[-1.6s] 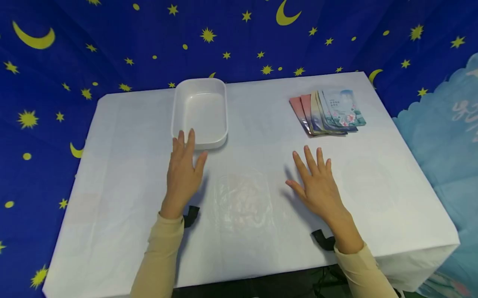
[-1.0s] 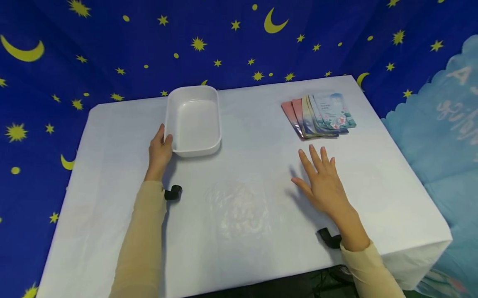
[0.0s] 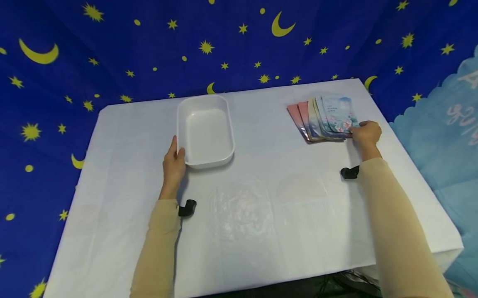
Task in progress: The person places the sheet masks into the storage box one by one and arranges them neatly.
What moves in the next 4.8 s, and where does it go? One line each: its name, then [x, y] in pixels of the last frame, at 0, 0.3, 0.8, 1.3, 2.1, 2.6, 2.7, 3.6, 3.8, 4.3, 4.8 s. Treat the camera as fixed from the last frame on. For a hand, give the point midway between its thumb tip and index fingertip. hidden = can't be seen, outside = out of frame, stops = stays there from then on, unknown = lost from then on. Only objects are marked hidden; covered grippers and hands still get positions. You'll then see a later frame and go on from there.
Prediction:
blue floral sheet mask packet: [341, 114] [342, 116] [341, 113] [263, 111] [201, 133] [198, 143] stops
right hand: [357, 126] [361, 130] [361, 124] [290, 126] [221, 137] stops

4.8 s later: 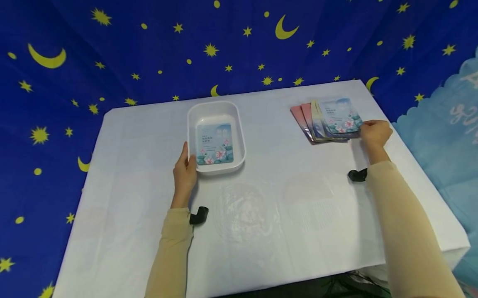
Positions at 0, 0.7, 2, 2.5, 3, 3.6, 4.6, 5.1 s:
blue floral sheet mask packet: [341, 117] [319, 104] [214, 135] [214, 143] stops
right hand: [364, 126] [335, 119] [225, 140] [230, 138] [268, 125] [354, 111] [349, 135] [355, 133]

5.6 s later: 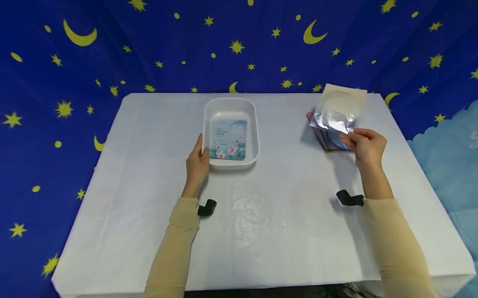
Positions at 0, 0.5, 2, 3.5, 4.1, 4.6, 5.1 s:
cream and blue sheet mask packet: [338, 110] [264, 111] [229, 135] stops
cream and blue sheet mask packet: [336, 139] [336, 139] [336, 139] [336, 139] [348, 131] [354, 133] [346, 108]
right hand: [349, 132] [282, 130] [247, 136] [361, 138] [358, 148] [366, 149] [356, 130]

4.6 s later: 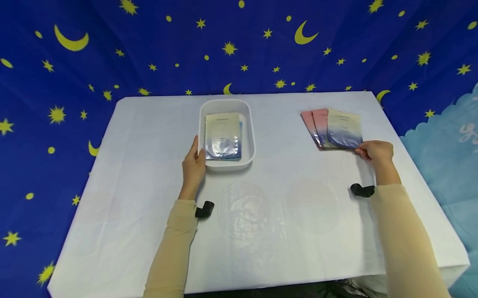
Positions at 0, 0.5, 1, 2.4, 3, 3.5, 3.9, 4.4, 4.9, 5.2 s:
cream and blue sheet mask packet: [345, 130] [339, 106] [281, 105] [223, 137] stops
pink and blue sheet mask packet: [322, 128] [322, 128] [322, 128] [322, 128] [322, 128] [322, 128] [322, 128] [332, 127] [333, 129] [340, 122]
right hand: [360, 146] [349, 128] [300, 124] [239, 133] [299, 128] [347, 130] [350, 136] [347, 142] [349, 144] [352, 140]

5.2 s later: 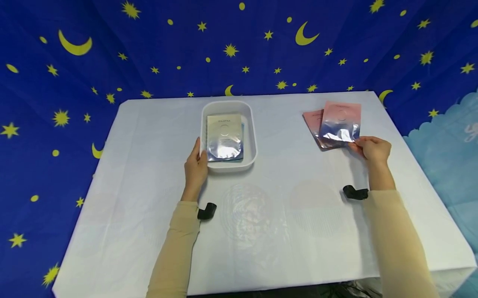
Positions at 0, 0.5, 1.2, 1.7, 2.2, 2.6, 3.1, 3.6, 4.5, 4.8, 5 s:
pink and blue sheet mask packet: [341, 123] [297, 105] [236, 122] [225, 130] [224, 137] stops
pink and blue sheet mask packet: [316, 130] [316, 130] [316, 130] [316, 130] [316, 130] [316, 130] [316, 130] [316, 130] [324, 129] stops
right hand: [354, 140] [314, 126] [252, 134] [240, 140] [241, 139] [267, 136] [328, 128] [344, 136] [346, 141] unknown

